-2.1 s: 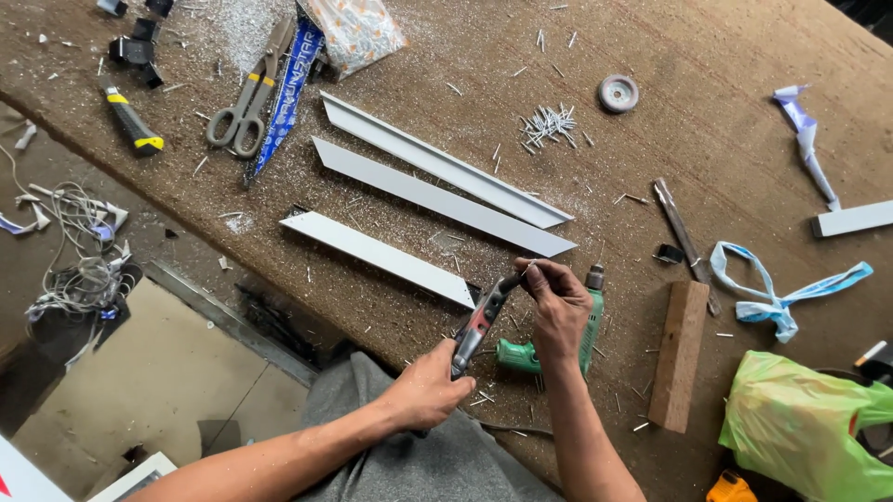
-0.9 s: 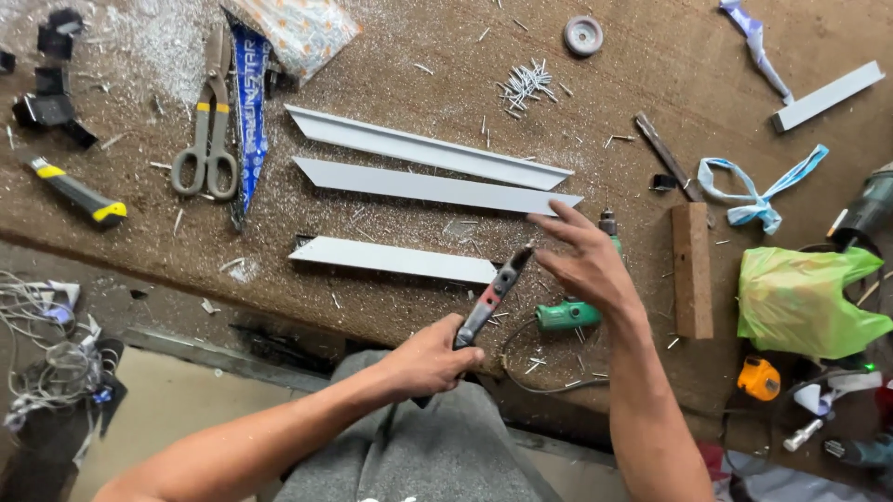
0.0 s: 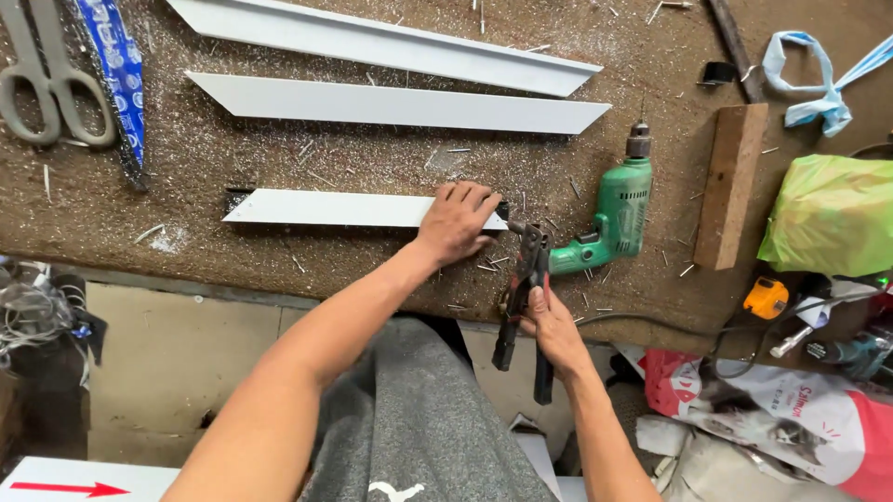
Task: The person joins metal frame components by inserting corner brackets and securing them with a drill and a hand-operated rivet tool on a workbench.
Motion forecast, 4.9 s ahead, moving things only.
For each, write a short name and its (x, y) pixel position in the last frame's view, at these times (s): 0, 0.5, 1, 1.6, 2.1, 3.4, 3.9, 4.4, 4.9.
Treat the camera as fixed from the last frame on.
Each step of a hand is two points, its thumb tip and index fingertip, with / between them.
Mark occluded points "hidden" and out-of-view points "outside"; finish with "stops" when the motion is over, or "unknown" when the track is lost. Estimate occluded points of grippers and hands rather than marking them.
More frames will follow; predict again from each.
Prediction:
hand rivet tool: (527, 296) (531, 275) (528, 274) (530, 282) (530, 279) (457, 141) (518, 214) (522, 287) (522, 283)
small blind rivet: hidden hidden hidden hidden hidden (477, 4) (565, 119) (571, 191) (575, 179)
left hand: (488, 236)/(497, 195) (488, 225)/(496, 200) (483, 218)/(495, 199) (481, 221)/(497, 202) (483, 219)/(498, 202) (488, 209)/(472, 197) (534, 293)/(523, 276) (530, 363)/(519, 346) (529, 353)/(524, 335)
right hand: (534, 283)/(525, 272) (517, 274)/(521, 293) (544, 359)/(566, 299) (511, 319)/(541, 294) (508, 300)/(520, 293) (480, 12)/(490, 19) (583, 110)/(567, 105) (583, 183)/(576, 174) (486, 305)/(513, 224)

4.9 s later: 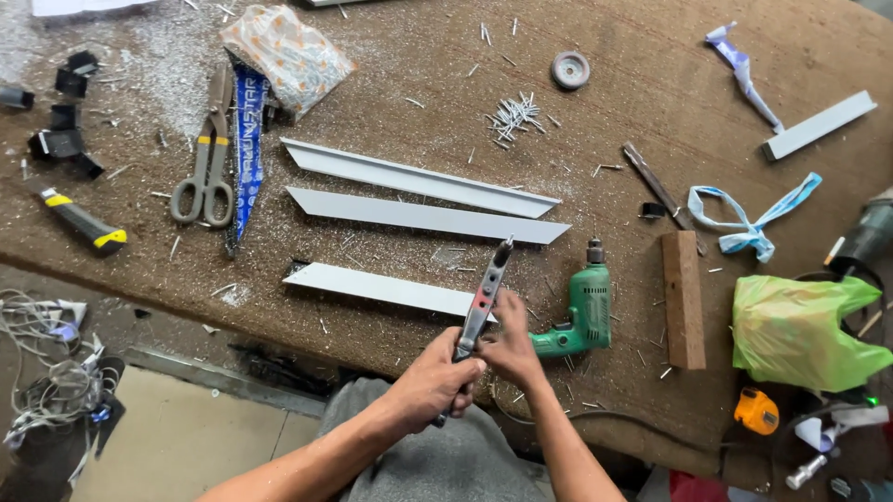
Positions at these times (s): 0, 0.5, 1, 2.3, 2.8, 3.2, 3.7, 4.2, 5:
hand rivet tool: (480, 310) (539, 353) (517, 366) (520, 371) (515, 362) (516, 369) (648, 324) (662, 354) (662, 354)
short white mitered profile with black corner brackets: (389, 290) (389, 290) (388, 297) (389, 296) (389, 296) (389, 296) (385, 294) (380, 297) (617, 250)
green electric drill: (589, 308) (589, 308) (589, 308) (589, 308) (589, 308) (589, 308) (589, 308) (617, 304) (685, 283)
small blind rivet: (511, 238) (518, 283) hidden hidden hidden hidden hidden hidden hidden
left hand: (484, 363)/(482, 352) (479, 341)/(469, 321) (481, 325)/(485, 300) (483, 317)/(485, 304) (484, 317)/(487, 304) (482, 321)/(490, 300) (436, 328)/(445, 283) (417, 322)/(419, 292) (546, 240)/(529, 216)
right hand: (463, 349)/(487, 292) (548, 343)/(530, 330) (505, 340)/(510, 332) (490, 365)/(507, 371) (497, 377)/(497, 358) (480, 365)/(501, 370) (625, 338)/(658, 335) (603, 306)/(644, 263) (588, 318)/(597, 302)

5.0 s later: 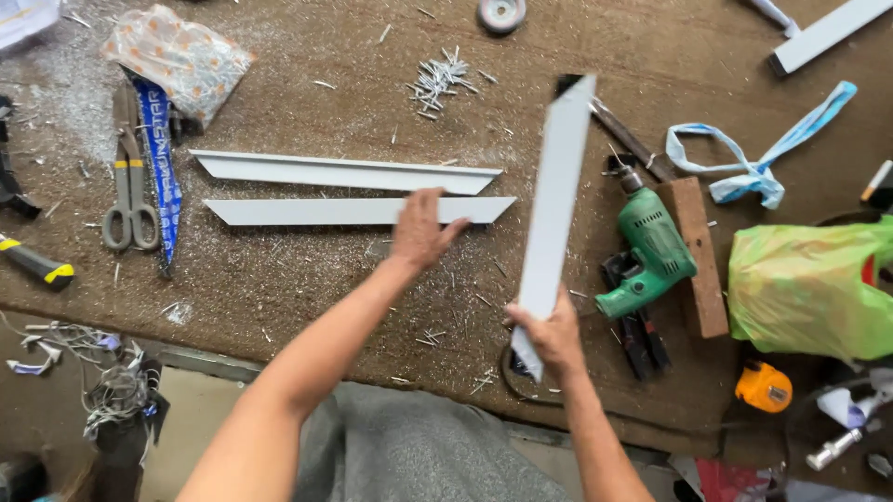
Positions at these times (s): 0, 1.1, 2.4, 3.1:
short white mitered profile with black corner brackets: (554, 223) (600, 296) (517, 250) (503, 252)
long white mitered profile: (359, 211) (266, 308) (310, 340) (322, 339)
left hand: (465, 223)/(450, 197) (229, 285)/(209, 314) (323, 342)/(297, 327) (429, 379)/(438, 350)
right hand: (510, 310)/(529, 287) (569, 341)/(571, 333) (474, 319)/(520, 288) (466, 321)/(511, 291)

